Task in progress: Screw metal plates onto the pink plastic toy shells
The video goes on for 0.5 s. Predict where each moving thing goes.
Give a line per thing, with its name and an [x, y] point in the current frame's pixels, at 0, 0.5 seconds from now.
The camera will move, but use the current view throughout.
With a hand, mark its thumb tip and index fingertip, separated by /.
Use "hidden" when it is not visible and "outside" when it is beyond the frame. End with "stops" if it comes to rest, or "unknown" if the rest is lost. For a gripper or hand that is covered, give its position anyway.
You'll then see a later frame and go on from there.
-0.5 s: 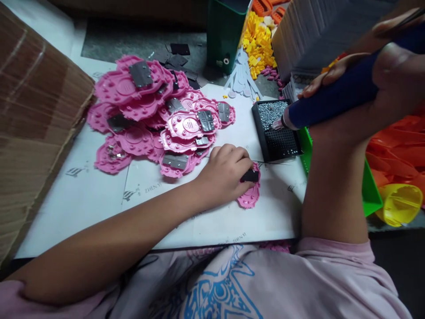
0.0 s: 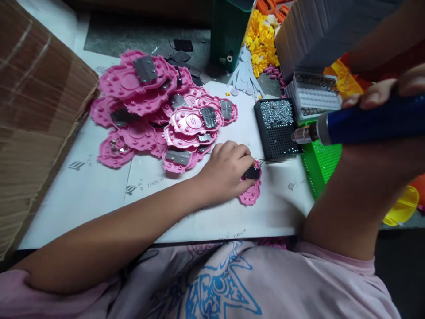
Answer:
blue electric screwdriver: [369, 123] [323, 178]
right hand: outside/[423, 88] [387, 184]/[350, 173]

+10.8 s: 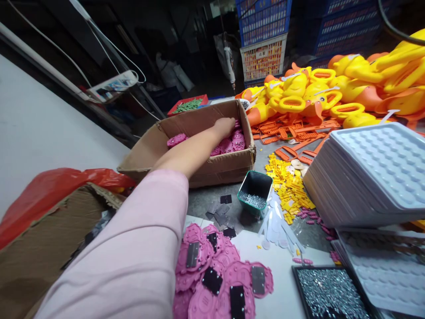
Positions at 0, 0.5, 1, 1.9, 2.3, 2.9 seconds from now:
pink plastic toy shell: hidden [229, 113] hidden outside outside outside
pink plastic toy shell: hidden [229, 110] outside outside outside outside
pink plastic toy shell: hidden [230, 108] hidden outside outside outside
left hand: [231, 133]/[232, 126] [224, 121]/[223, 111] outside outside outside outside

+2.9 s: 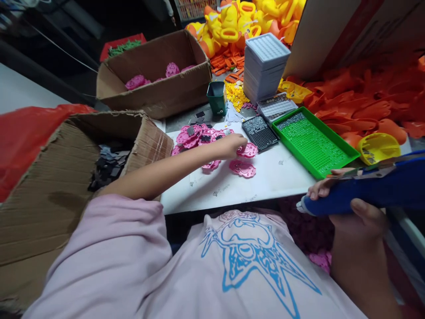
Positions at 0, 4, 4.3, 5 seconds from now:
blue electric screwdriver: [369, 189] [319, 166] [316, 162] [307, 152]
pink plastic toy shell: [247, 149] [270, 168] stops
gray metal plate: hidden [233, 151] [236, 164] [237, 166]
left hand: [237, 158]/[241, 154] [229, 153]/[236, 147] [235, 169]/[237, 172] [242, 169]/[241, 171]
right hand: [351, 200]/[335, 175] [339, 167]/[323, 148] unknown

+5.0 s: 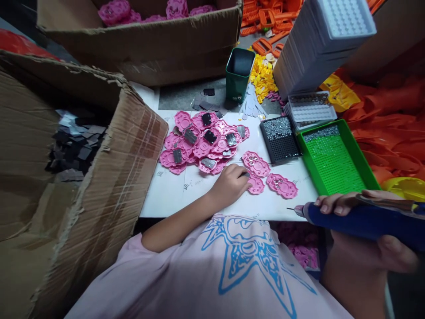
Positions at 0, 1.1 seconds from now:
blue electric screwdriver: [369, 222] [372, 102]
gray metal plate: [245, 175] [254, 185]
left hand: [251, 183]/[248, 182] [255, 187]/[260, 188]
right hand: [384, 238]/[371, 197] [377, 99]/[371, 83]

